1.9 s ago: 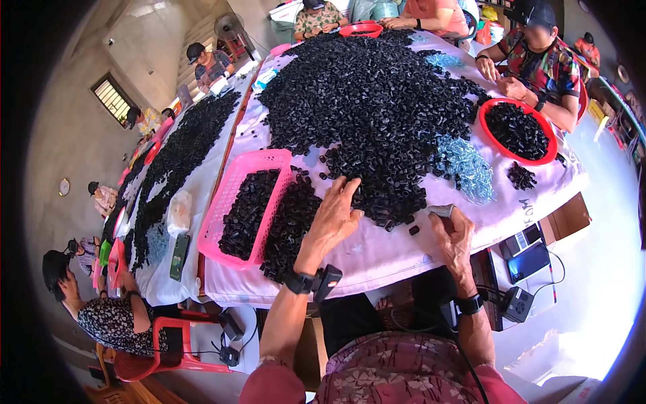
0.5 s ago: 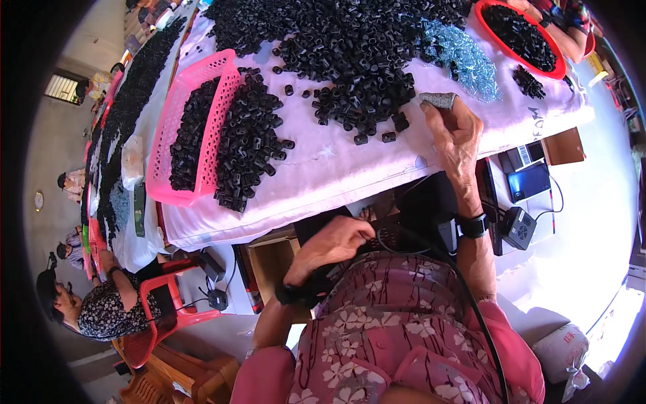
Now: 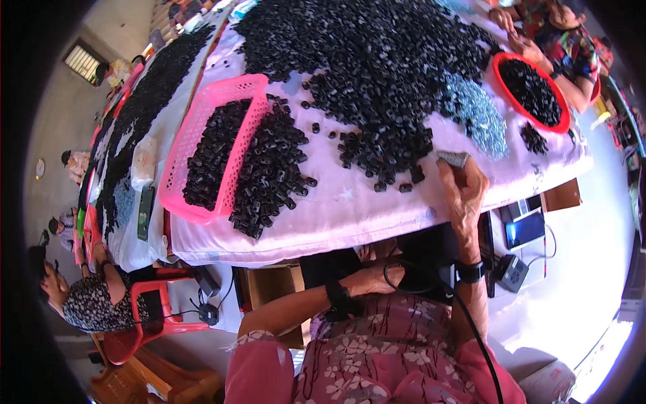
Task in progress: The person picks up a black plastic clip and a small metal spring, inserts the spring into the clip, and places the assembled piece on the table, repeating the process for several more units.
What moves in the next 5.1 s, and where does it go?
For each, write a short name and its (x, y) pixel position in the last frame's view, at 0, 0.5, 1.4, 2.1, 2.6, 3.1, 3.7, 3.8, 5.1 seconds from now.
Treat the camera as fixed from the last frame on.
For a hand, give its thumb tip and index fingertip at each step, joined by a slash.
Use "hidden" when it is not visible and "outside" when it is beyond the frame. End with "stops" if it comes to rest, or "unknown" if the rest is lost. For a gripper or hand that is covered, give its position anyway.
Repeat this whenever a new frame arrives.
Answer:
left hand: (398, 283)/(391, 282) (385, 289)/(386, 288) (385, 287)/(383, 288) (384, 280)/(385, 275) (393, 299)/(397, 290) (287, 193)/(285, 182) outside/(320, 392) outside/(325, 401) (273, 380)/(173, 300)

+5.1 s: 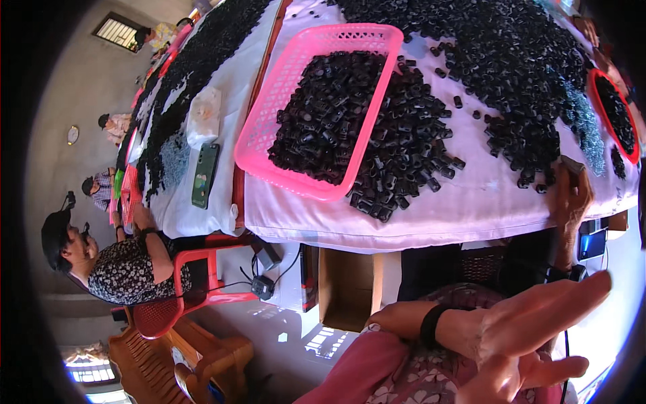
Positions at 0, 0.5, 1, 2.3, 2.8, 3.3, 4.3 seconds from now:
right hand: (560, 167)/(559, 161) (562, 167)/(566, 162) (561, 167)/(565, 167) (554, 175)/(559, 178) stops

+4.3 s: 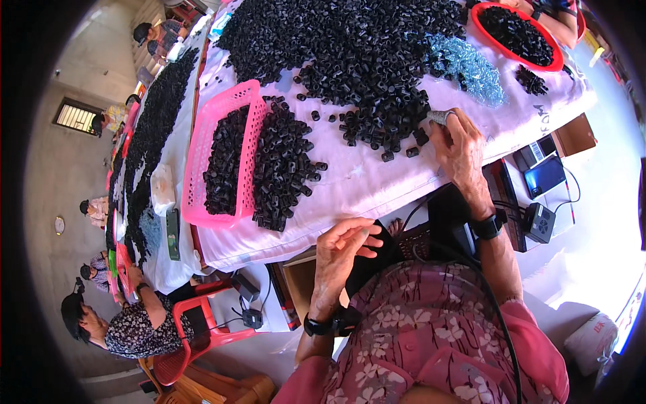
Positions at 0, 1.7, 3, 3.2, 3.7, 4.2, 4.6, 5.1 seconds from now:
left hand: (366, 231)/(371, 220) (343, 251)/(348, 234) (334, 118)/(318, 99) (321, 118)/(304, 101) (308, 59)/(295, 66) (328, 75)/(334, 76) (351, 75)/(358, 73) (292, 119)/(301, 108)

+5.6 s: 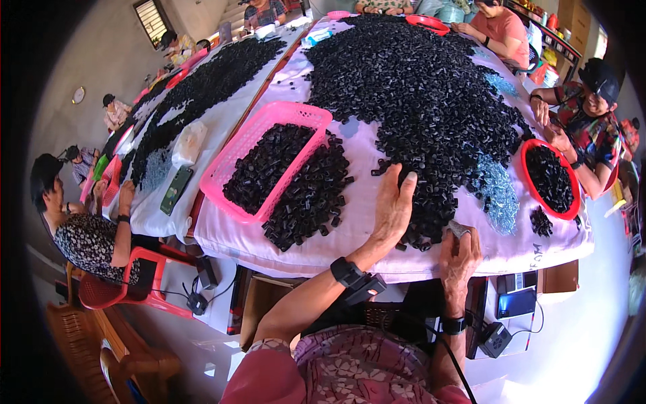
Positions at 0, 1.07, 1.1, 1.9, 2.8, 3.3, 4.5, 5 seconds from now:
left hand: (411, 175)/(396, 167) (375, 211)/(371, 193) (379, 219)/(371, 198) (414, 248)/(417, 229) (361, 240)/(362, 228) (363, 218)/(370, 203) (357, 219)/(366, 210) (357, 215)/(366, 204)
right hand: (452, 235)/(455, 236) (451, 236)/(455, 237) (451, 235)/(456, 237) (452, 237)/(456, 237) (453, 239)/(458, 239) (452, 239)/(458, 240) (485, 216)/(487, 216) (491, 212)/(493, 212)

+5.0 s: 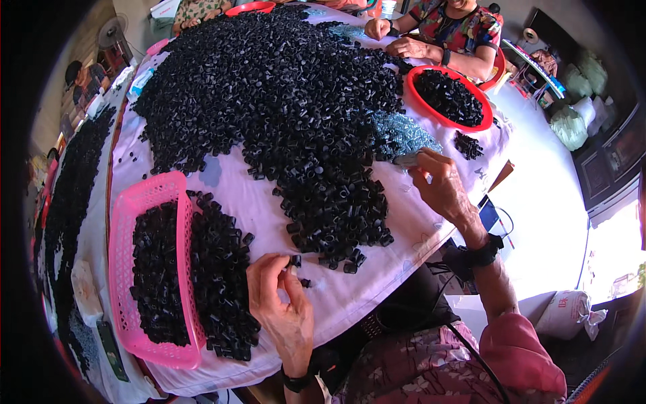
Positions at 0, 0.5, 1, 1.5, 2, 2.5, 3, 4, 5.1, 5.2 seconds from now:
black plastic clip: hidden hidden (287, 261) (301, 275) (295, 296) (311, 302) (312, 308) (322, 303) (304, 304) (305, 304)
left hand: (284, 273)/(285, 257) (280, 265)/(279, 252) (291, 264)/(286, 255) (306, 285)/(297, 274) (288, 305)/(297, 294) (310, 314)/(303, 296) (309, 314)/(306, 301) (324, 314)/(318, 303) (304, 314)/(297, 302) (305, 313)/(298, 302)
right hand: (419, 169)/(421, 168) (431, 202)/(428, 197) (430, 204)/(430, 197) (433, 218)/(431, 208) (405, 250)/(400, 237) (402, 263)/(394, 252) (390, 269)/(378, 258) (380, 275)/(371, 263) (429, 183)/(436, 180) (428, 183)/(435, 180)

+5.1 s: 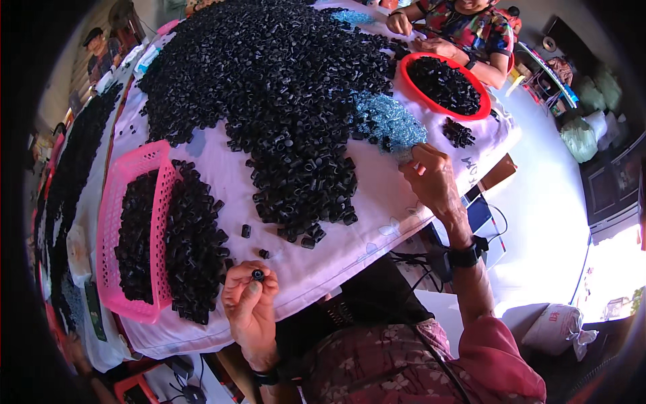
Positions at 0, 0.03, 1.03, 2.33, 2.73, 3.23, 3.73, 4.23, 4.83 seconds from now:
black plastic clip: (258, 275) (259, 275) (268, 274) (244, 279) (245, 279) (280, 262) (298, 260) (299, 261) (311, 251)
small black plastic piece: (264, 254) (264, 254) (264, 254) hidden hidden (304, 248) (303, 256) hidden hidden
left hand: (256, 284)/(252, 272) (257, 284)/(253, 272) (263, 283)/(265, 271) (240, 290)/(238, 276) (241, 288)/(242, 276) (275, 273)/(274, 259) (293, 270)/(292, 257) (297, 268)/(296, 253) (309, 260)/(306, 244)
right hand: (409, 168)/(416, 165) (408, 167)/(415, 165) (400, 185)/(406, 181) (274, 260)/(267, 253) (276, 256)/(268, 249) (315, 255)/(304, 238) (312, 260)/(308, 243) (310, 260)/(307, 248) (321, 250)/(316, 235)

